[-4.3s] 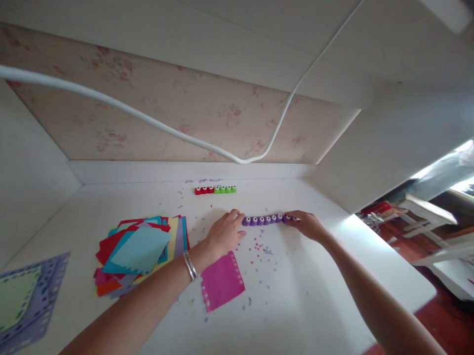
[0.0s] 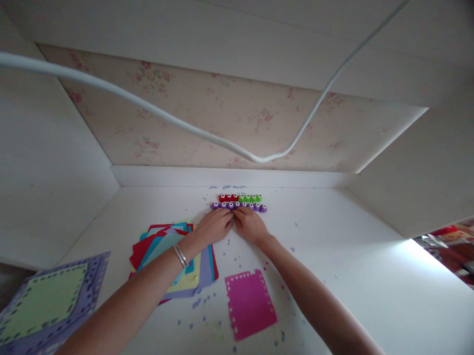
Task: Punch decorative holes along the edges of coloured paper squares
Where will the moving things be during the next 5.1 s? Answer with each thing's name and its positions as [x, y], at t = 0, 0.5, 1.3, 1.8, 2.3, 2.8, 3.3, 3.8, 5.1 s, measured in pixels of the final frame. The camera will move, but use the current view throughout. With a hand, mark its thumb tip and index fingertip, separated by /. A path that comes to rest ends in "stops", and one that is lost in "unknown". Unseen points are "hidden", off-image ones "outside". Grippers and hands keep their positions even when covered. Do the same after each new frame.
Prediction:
left hand: [232, 221]/[235, 219] [244, 224]/[246, 224] [255, 218]/[255, 220] [235, 221]/[238, 221] [213, 208]/[212, 200] [211, 207]/[215, 200] [214, 207]/[218, 201] [216, 208]/[222, 199] [232, 214]/[237, 212]
right hand: [236, 217]/[231, 215] [261, 220]/[257, 221] [262, 213]/[258, 214] [254, 214]/[250, 213] [241, 216]/[236, 216] [242, 215]/[237, 214] [242, 216]/[237, 215] [242, 216]/[237, 216] [250, 211]/[244, 210]

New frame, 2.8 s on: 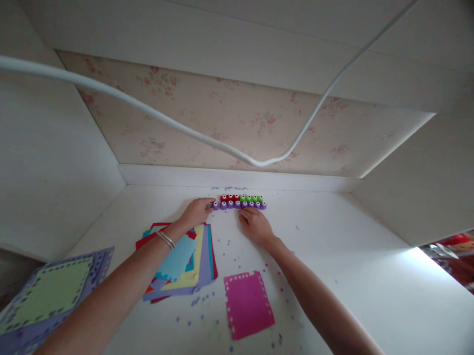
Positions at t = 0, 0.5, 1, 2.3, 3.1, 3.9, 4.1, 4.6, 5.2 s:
small purple craft punch: [263, 205] [263, 205] [263, 205] [263, 205] [263, 205] [273, 232] [271, 251] [271, 251] [265, 256]
magenta paper square with punched edges: [249, 304] [249, 304] [249, 304] [249, 304] [249, 304] [247, 281] stops
left hand: [212, 208]/[217, 201] [215, 208]/[220, 202] [217, 209]/[223, 200] [233, 215]/[238, 213] [222, 283]/[234, 280] [251, 289]/[255, 283] [251, 273]/[252, 256] [249, 262]/[250, 259] [250, 262]/[251, 258]
right hand: [242, 217]/[237, 216] [243, 217]/[238, 217] [243, 217]/[237, 217] [250, 213]/[245, 212] [271, 210]/[272, 202] [275, 233]/[274, 228] [273, 254]/[271, 246] [277, 251]/[271, 248] [273, 256]/[266, 250]

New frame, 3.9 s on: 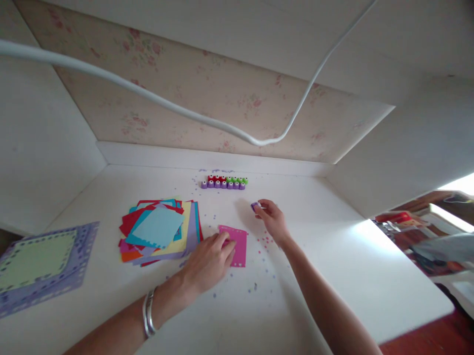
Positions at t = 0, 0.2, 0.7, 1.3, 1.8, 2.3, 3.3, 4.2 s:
small purple craft punch: [255, 206] [252, 221] [252, 222] [247, 226] [245, 227] [245, 227] [244, 229] [248, 229]
left hand: [233, 249]/[237, 245] [234, 239]/[236, 225] [232, 230]/[233, 228] stops
right hand: [256, 206]/[256, 203] [254, 223]/[253, 217] [258, 220]/[252, 219] [253, 224]/[248, 221] [252, 227]/[246, 222] stops

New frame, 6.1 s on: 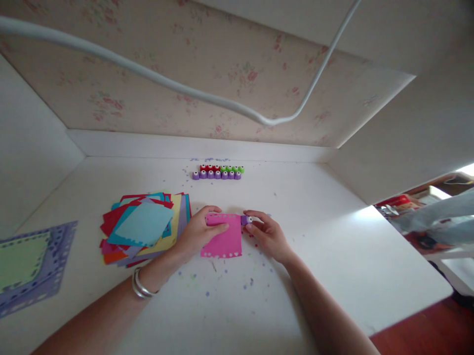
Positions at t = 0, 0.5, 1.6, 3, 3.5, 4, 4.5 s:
small purple craft punch: [246, 220] [244, 223] [244, 223] [242, 225] [242, 225] [239, 229] [239, 228]
magenta paper square with punched edges: [223, 236] [221, 234] [222, 235] [221, 237] [221, 236] [222, 243] [226, 246]
left hand: [229, 225]/[221, 213] [225, 224]/[220, 214] [226, 225]/[221, 215] [226, 226]/[222, 214] [225, 226]/[223, 217] [228, 231]/[228, 216] [232, 260]/[235, 251]
right hand: [248, 227]/[245, 215] [245, 229]/[245, 218] [244, 229]/[244, 218] [243, 230]/[242, 220] [244, 230]/[242, 220] [243, 234]/[238, 226] [243, 228]/[239, 226]

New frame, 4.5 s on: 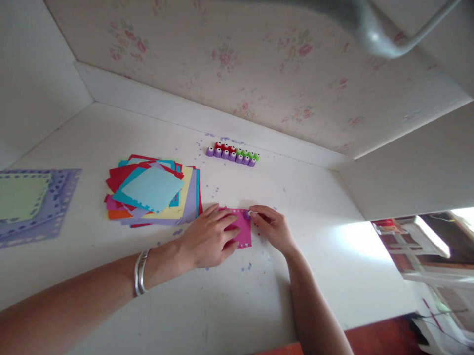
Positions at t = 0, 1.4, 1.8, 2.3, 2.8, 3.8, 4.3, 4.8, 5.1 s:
small purple craft punch: [248, 214] [243, 213] [245, 212] [246, 213] [265, 213] [293, 194] [293, 196] stops
small purple craft punch: [252, 162] [252, 162] [252, 162] [252, 162] [252, 162] [252, 162] [252, 162] [252, 164] [260, 183]
left hand: [238, 243]/[242, 234] [238, 251]/[241, 238] [238, 252]/[242, 238] [239, 252]/[244, 234] [240, 251]/[245, 235] [239, 248]/[245, 236] [240, 249]/[246, 236] [234, 232]/[239, 220] [230, 215]/[231, 202]
right hand: [253, 214]/[248, 212] [247, 212]/[247, 211] [247, 212]/[250, 212] [248, 211]/[248, 211] [267, 212]/[262, 209] [296, 199]/[289, 193] [289, 195]/[285, 186] [256, 168]/[251, 160] [261, 186]/[260, 180]

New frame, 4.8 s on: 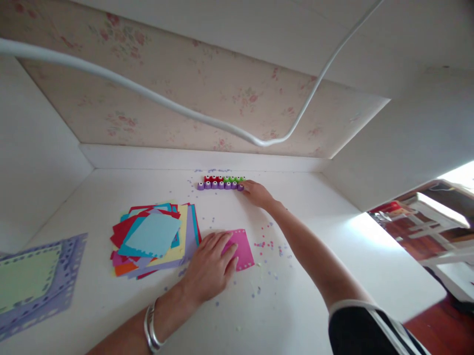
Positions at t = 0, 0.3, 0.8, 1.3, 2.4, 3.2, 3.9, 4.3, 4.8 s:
small purple craft punch: [241, 187] [251, 204] [249, 224] [247, 226] [245, 229] stops
magenta paper square with punched edges: [236, 250] [235, 251] [234, 257] [232, 247] [229, 249] [229, 250] stops
left hand: [234, 258]/[237, 245] [228, 242]/[227, 230] [227, 239]/[226, 238] [223, 231]/[227, 226] [224, 233]/[229, 227] stops
right hand: [244, 191]/[238, 185] [250, 207]/[249, 202] [252, 229]/[249, 221] [250, 231]/[246, 222] [247, 233]/[244, 225] [247, 234]/[244, 225] stops

